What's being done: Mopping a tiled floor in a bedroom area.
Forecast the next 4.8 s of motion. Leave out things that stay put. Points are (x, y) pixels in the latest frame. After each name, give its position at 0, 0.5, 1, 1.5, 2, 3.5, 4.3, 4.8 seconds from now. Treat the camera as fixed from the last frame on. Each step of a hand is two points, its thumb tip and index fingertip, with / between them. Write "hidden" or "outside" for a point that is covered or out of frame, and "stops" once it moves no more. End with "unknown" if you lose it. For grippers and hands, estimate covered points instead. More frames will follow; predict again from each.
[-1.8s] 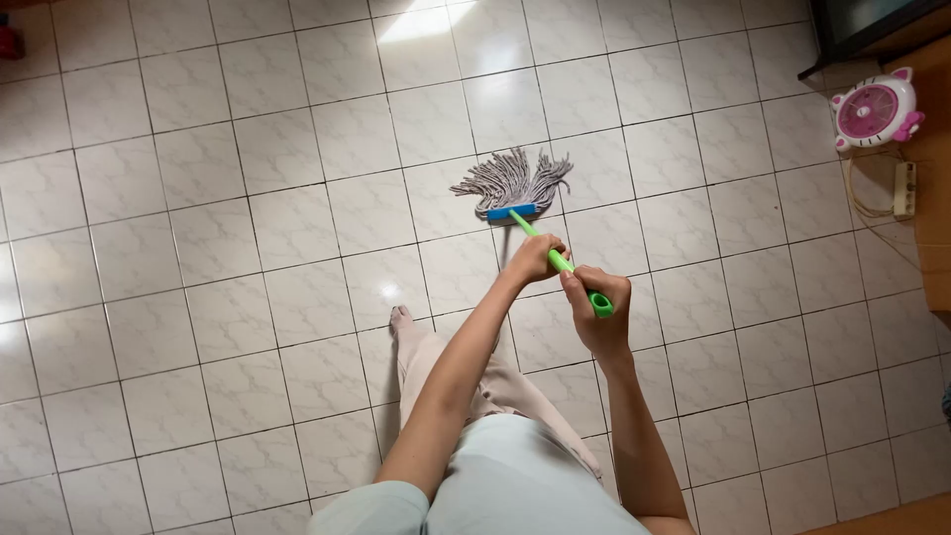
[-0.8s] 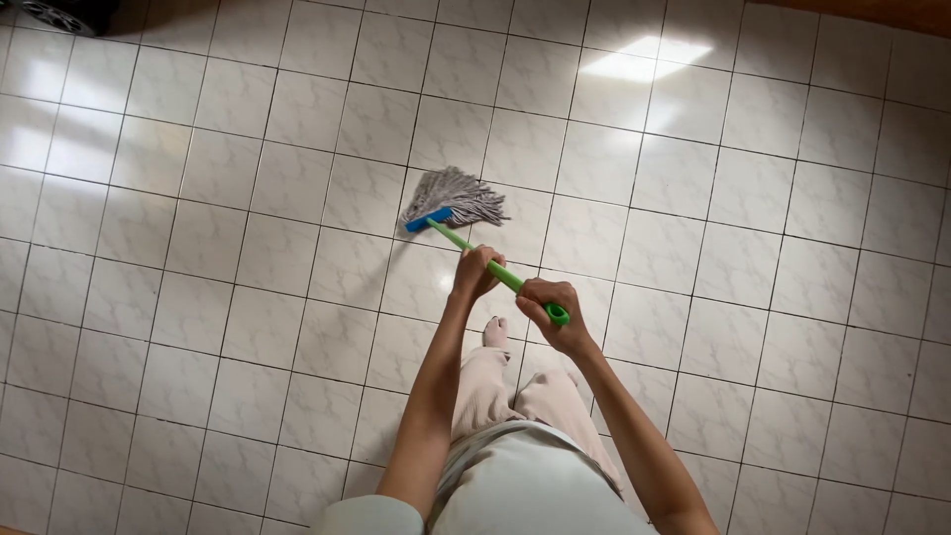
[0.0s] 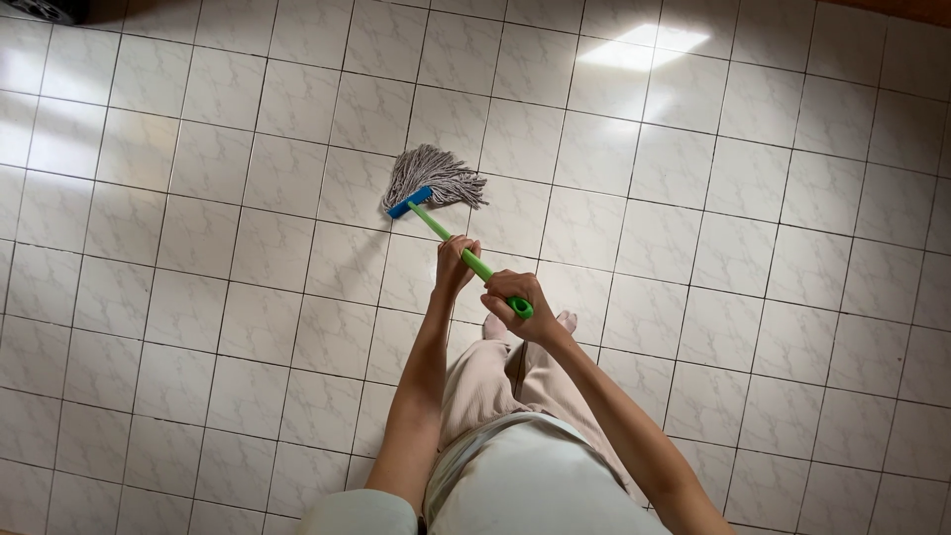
string mop with green handle and blue clamp: (428, 220) (466, 233) (601, 214) (780, 204) (767, 207) (423, 123) (595, 96) (792, 91)
left hand: (478, 242)/(468, 257) (512, 253)/(501, 266) (639, 238)/(629, 250) (778, 266)/(761, 269) (763, 261)/(748, 264) (477, 160)/(466, 173) (645, 148)/(638, 157) (798, 174)/(781, 181)
right hand: (485, 299)/(500, 306) (539, 313)/(560, 318) (733, 273)/(746, 292) (901, 294)/(892, 321) (869, 269)/(857, 297) (496, 174)/(514, 181) (742, 135)/(751, 146) (925, 150)/(908, 172)

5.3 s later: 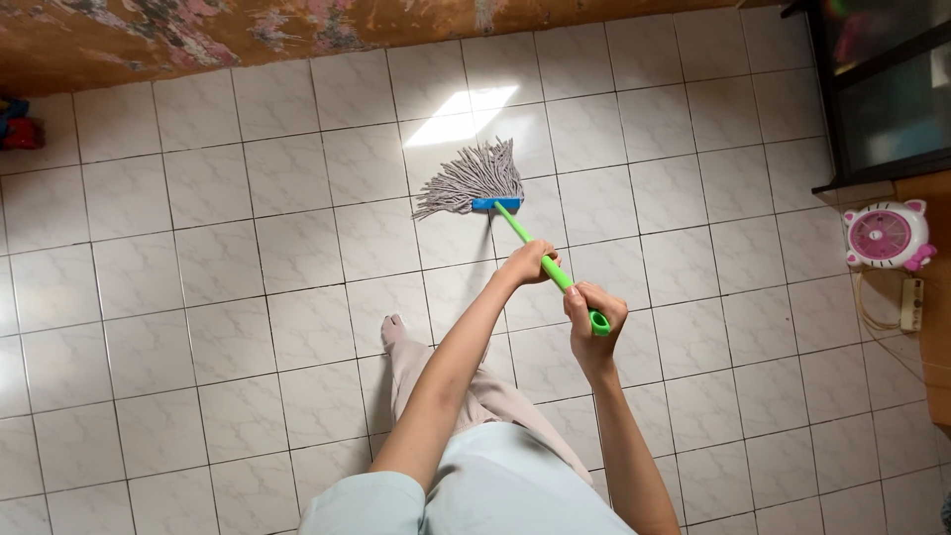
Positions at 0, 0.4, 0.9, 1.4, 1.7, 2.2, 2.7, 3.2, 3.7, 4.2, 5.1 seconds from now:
string mop with green handle and blue clamp: (511, 220) (368, 222) (164, 263) (134, 264) (146, 256) (289, 161) (503, 108) (501, 107) (419, 92) (229, 98) (131, 102)
left hand: (559, 262)/(550, 266) (446, 254)/(443, 258) (271, 270)/(264, 285) (244, 272)/(239, 291) (247, 276)/(243, 290) (372, 191)/(367, 203) (545, 163)/(530, 173) (537, 166)/(524, 175) (468, 151)/(462, 156) (315, 144)/(312, 153) (235, 150)/(228, 167)
right hand: (573, 287)/(576, 312) (446, 272)/(454, 295) (223, 314)/(239, 316) (180, 324)/(195, 326) (195, 339)/(226, 337) (346, 200)/(365, 209) (524, 152)/(540, 172) (512, 154)/(530, 175) (423, 125)/(443, 145) (259, 133)/(269, 142) (161, 159)/(191, 156)

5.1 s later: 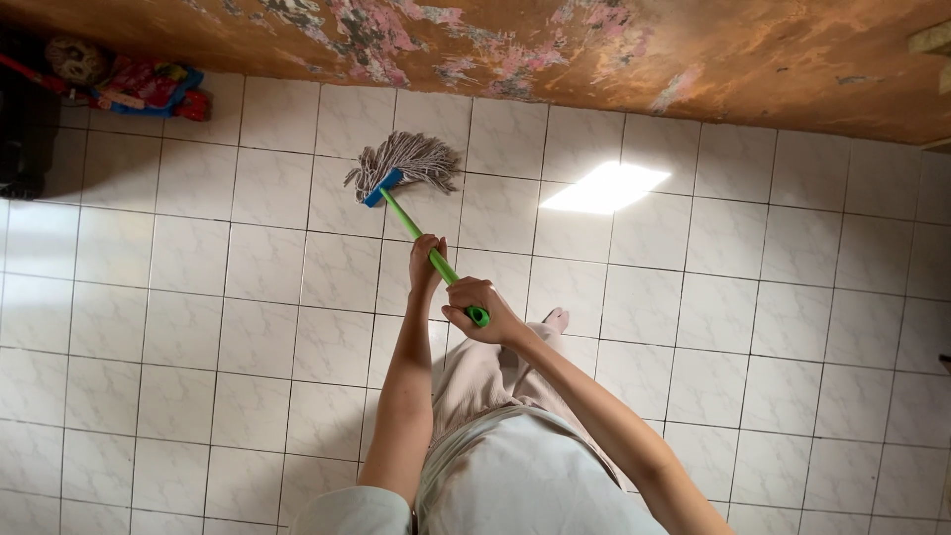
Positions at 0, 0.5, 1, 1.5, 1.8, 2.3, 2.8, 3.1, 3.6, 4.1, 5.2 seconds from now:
string mop with green handle and blue clamp: (397, 208) (435, 199) (624, 153) (788, 195) (760, 177) (595, 105) (382, 89) (307, 99) (301, 149) (418, 169) (655, 248)
left hand: (444, 239)/(435, 254) (478, 226)/(471, 240) (642, 204)/(632, 211) (784, 247)/(759, 251) (757, 232)/(741, 235) (618, 177)/(609, 179) (443, 144)/(437, 154) (380, 148)/(375, 160) (386, 177)/(383, 194) (487, 199)/(480, 213) (665, 290)/(647, 293)
right hand: (447, 310)/(474, 313) (514, 272)/(531, 282) (720, 234)/(724, 253) (870, 250)/(871, 277) (845, 226)/(848, 256) (672, 155)/(674, 179) (440, 150)/(444, 149) (368, 162)/(386, 163) (385, 192)/(400, 194) (505, 227)/(509, 234) (691, 326)/(694, 351)

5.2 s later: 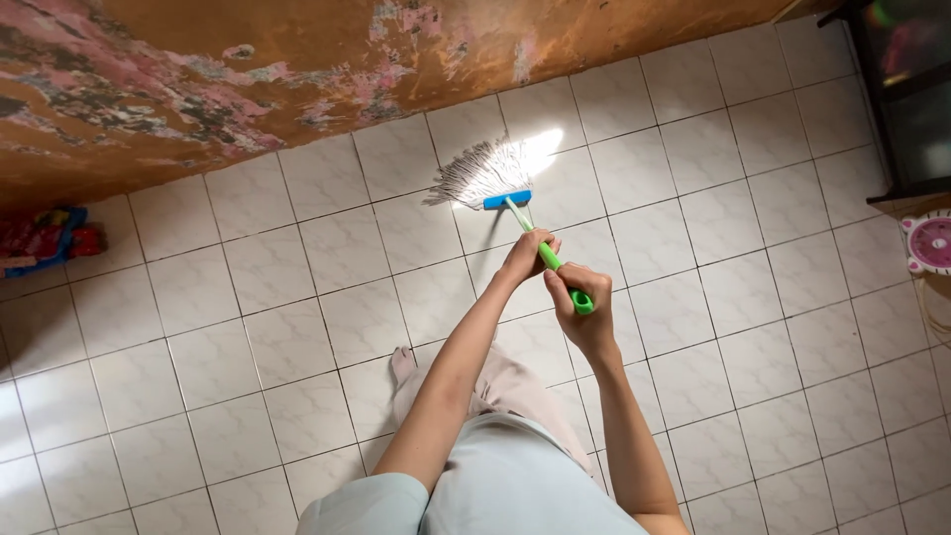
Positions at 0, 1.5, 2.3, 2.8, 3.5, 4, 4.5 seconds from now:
string mop with green handle and blue clamp: (517, 213) (146, 419) (303, 388) (464, 378) (412, 415) (239, 494) outside
left hand: (559, 244)/(545, 253) (256, 372)/(260, 381) (398, 359)/(397, 370) (536, 377)/(528, 385) (474, 396)/(469, 401) (330, 443)/(329, 444) (251, 486)/(248, 501)
right hand: (549, 274)/(562, 296) (221, 441)/(238, 436) (385, 457)/(399, 463) (538, 481)/(543, 509) (439, 510)/(451, 521) outside outside

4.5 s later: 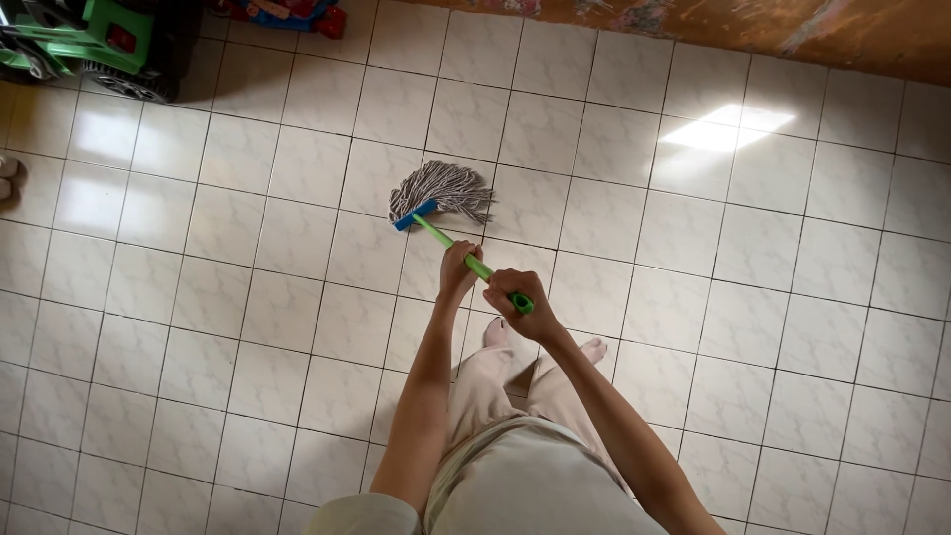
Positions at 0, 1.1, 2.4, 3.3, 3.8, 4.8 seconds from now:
string mop with green handle and blue clamp: (431, 229) (647, 315) (589, 379) (424, 399) (469, 439) outside
left hand: (480, 249)/(471, 261) (671, 345)/(655, 351) (628, 399)/(625, 402) (483, 394)/(471, 405) (540, 429)/(528, 441) outside
right hand: (487, 294)/(504, 304) (725, 442)/(733, 462) (706, 497)/(701, 514) (495, 517)/(506, 512) outside outside

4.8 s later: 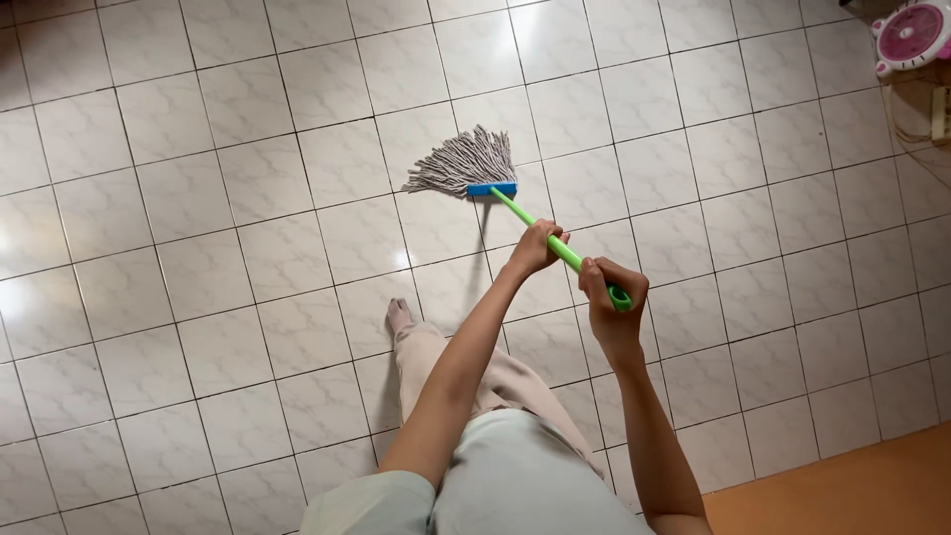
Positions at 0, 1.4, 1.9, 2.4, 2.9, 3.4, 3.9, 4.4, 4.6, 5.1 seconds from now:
string mop with green handle and blue clamp: (510, 204) (244, 326) (252, 332) (309, 343) (458, 321) (544, 352) (467, 373) (326, 423) (287, 445) (266, 467)
left hand: (568, 234)/(556, 244) (337, 303)/(334, 314) (345, 318)/(331, 328) (397, 336)/(386, 349) (519, 332)/(508, 339) (584, 370)/(575, 368) (523, 373)/(518, 370) (416, 397)/(414, 397) (381, 410)/(379, 419) (358, 427)/(354, 437)
right hand: (589, 261)/(590, 290) (287, 375)/(307, 381) (287, 394)/(307, 400) (377, 433)/(392, 438) (532, 437)/(546, 454) (609, 475)/(615, 494) (550, 477)/(558, 495) (427, 501)/(442, 514) (380, 526)/outside outside

